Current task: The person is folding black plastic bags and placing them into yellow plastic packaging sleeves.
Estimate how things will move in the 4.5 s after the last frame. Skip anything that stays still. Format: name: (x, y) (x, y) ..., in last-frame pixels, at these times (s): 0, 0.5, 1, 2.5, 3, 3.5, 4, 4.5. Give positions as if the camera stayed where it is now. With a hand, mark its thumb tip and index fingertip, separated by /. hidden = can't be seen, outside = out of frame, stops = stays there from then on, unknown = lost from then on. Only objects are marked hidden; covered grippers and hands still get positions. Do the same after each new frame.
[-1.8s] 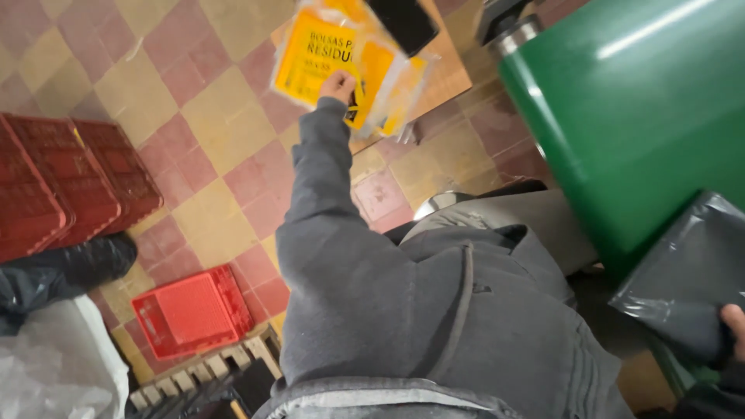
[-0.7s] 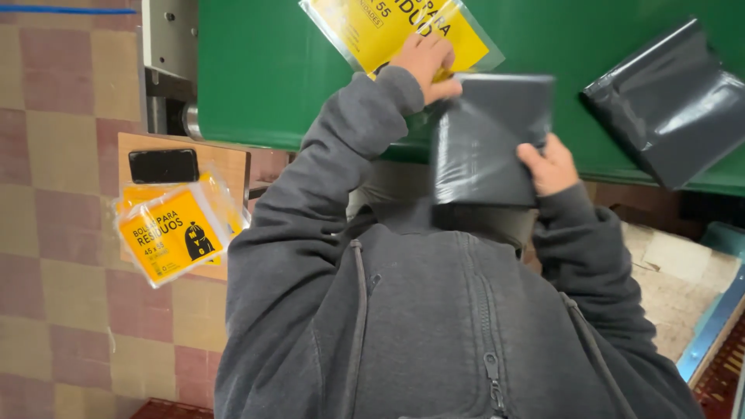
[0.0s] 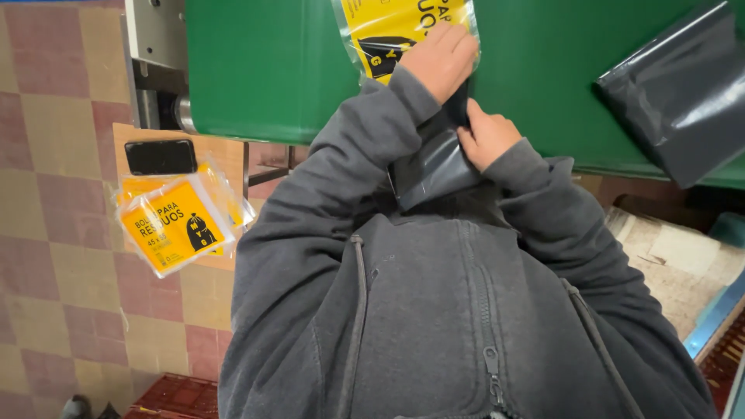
yellow printed packaging sleeve: (402, 30) (385, 16) outside (383, 65) stops
folded black plastic bag: (433, 157) (431, 95) (412, 75) hidden hidden hidden hidden hidden
yellow printed packaging sleeve: hidden hidden hidden (181, 219) (186, 220) (165, 180) outside (572, 31)
folded black plastic bag: (678, 93) (678, 93) (678, 93) hidden hidden hidden (668, 151) (647, 171)
left hand: (465, 58)/(467, 45) (372, 81)/(372, 72) (359, 94)/(353, 85) (224, 202)/(207, 205) (224, 209)/(217, 215) (178, 182)/(184, 181) (596, 77)/(600, 53) (511, 71)/(515, 45)
right hand: (461, 129)/(470, 105) (459, 62)/(470, 40) (443, 13)/(456, 9) unknown

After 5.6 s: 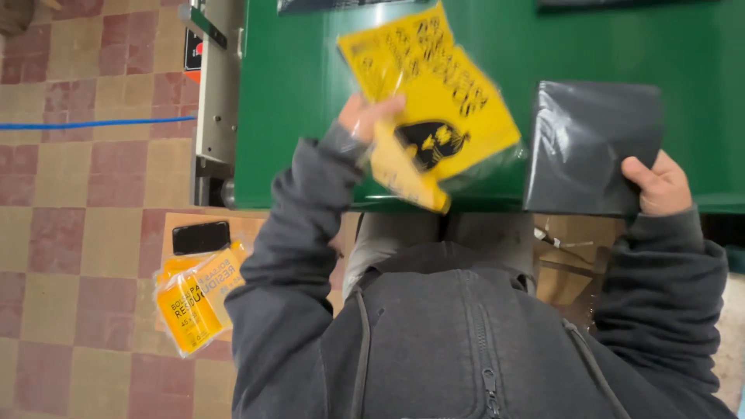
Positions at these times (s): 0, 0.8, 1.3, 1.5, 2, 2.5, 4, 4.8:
yellow printed packaging sleeve: (390, 116) (390, 88) (338, 136) (334, 138) (346, 138) (330, 136) (375, 116) (429, 185)
folded black plastic bag: (594, 148) (626, 146) (454, 200) (435, 204) (400, 204) (399, 209) (398, 205) (434, 200)
left hand: (400, 102)/(409, 87) (377, 80)/(362, 75) (377, 170)/(363, 145) (364, 169)/(356, 151) (376, 163)/(370, 143) (392, 138)/(392, 131) (348, 184)/(351, 195) (356, 199)/(361, 219)
right hand: (628, 163)/(619, 145) (649, 169)/(650, 155) (488, 209)/(479, 187) (458, 212)/(450, 191) (421, 206)/(413, 179) (407, 196)/(398, 174) (429, 165)/(433, 167) (499, 150)/(498, 162)

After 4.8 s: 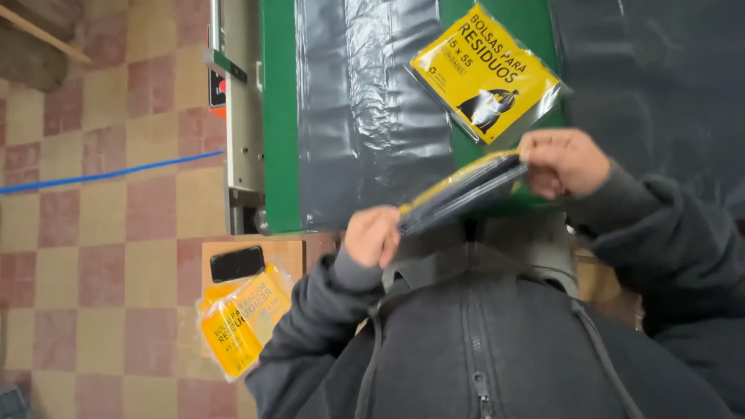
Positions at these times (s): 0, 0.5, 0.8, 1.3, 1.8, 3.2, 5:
yellow printed packaging sleeve: (460, 189) (475, 61) (482, 65) (474, 76) stops
black plastic bag: (370, 111) (370, 111) (370, 111) (370, 111) (353, 131) (343, 120) (401, 150)
left hand: (389, 210)/(395, 229) (438, 102)/(436, 120) (502, 83)/(491, 51) (438, 187)/(419, 133) (326, 218)/(326, 193) (298, 136)/(289, 134) (380, 128)/(369, 118)
right hand: (529, 147)/(530, 159) (552, 36)/(556, 41) (550, 86)/(558, 88) (466, 186)/(454, 151) (434, 190)/(416, 177) (361, 60)/(360, 45) (414, 128)/(411, 90)

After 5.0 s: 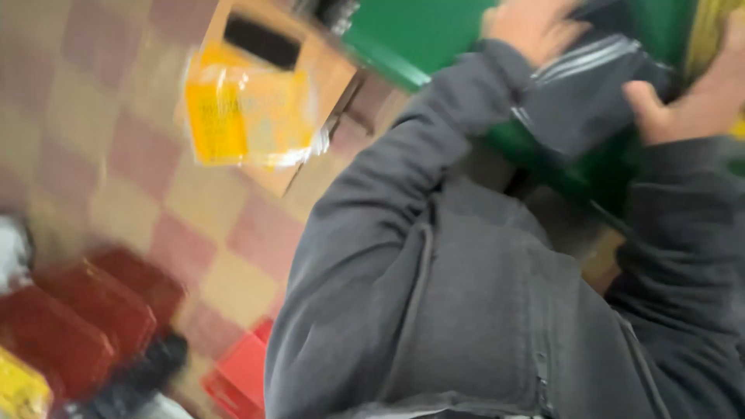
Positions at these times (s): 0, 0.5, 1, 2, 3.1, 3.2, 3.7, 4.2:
black plastic bag: (594, 87) (585, 87) (579, 87) (593, 162) (513, 103) (512, 103) (535, 74) (513, 95)
yellow printed packaging sleeve: (277, 114) (270, 114) (284, 87) outside outside outside outside outside
left hand: (581, 27)/outside (302, 121)/(281, 113) (278, 117)/(277, 122) outside (553, 19)/(555, 11) (557, 13)/(558, 6) (518, 31)/(517, 7) (450, 59)/(447, 70)

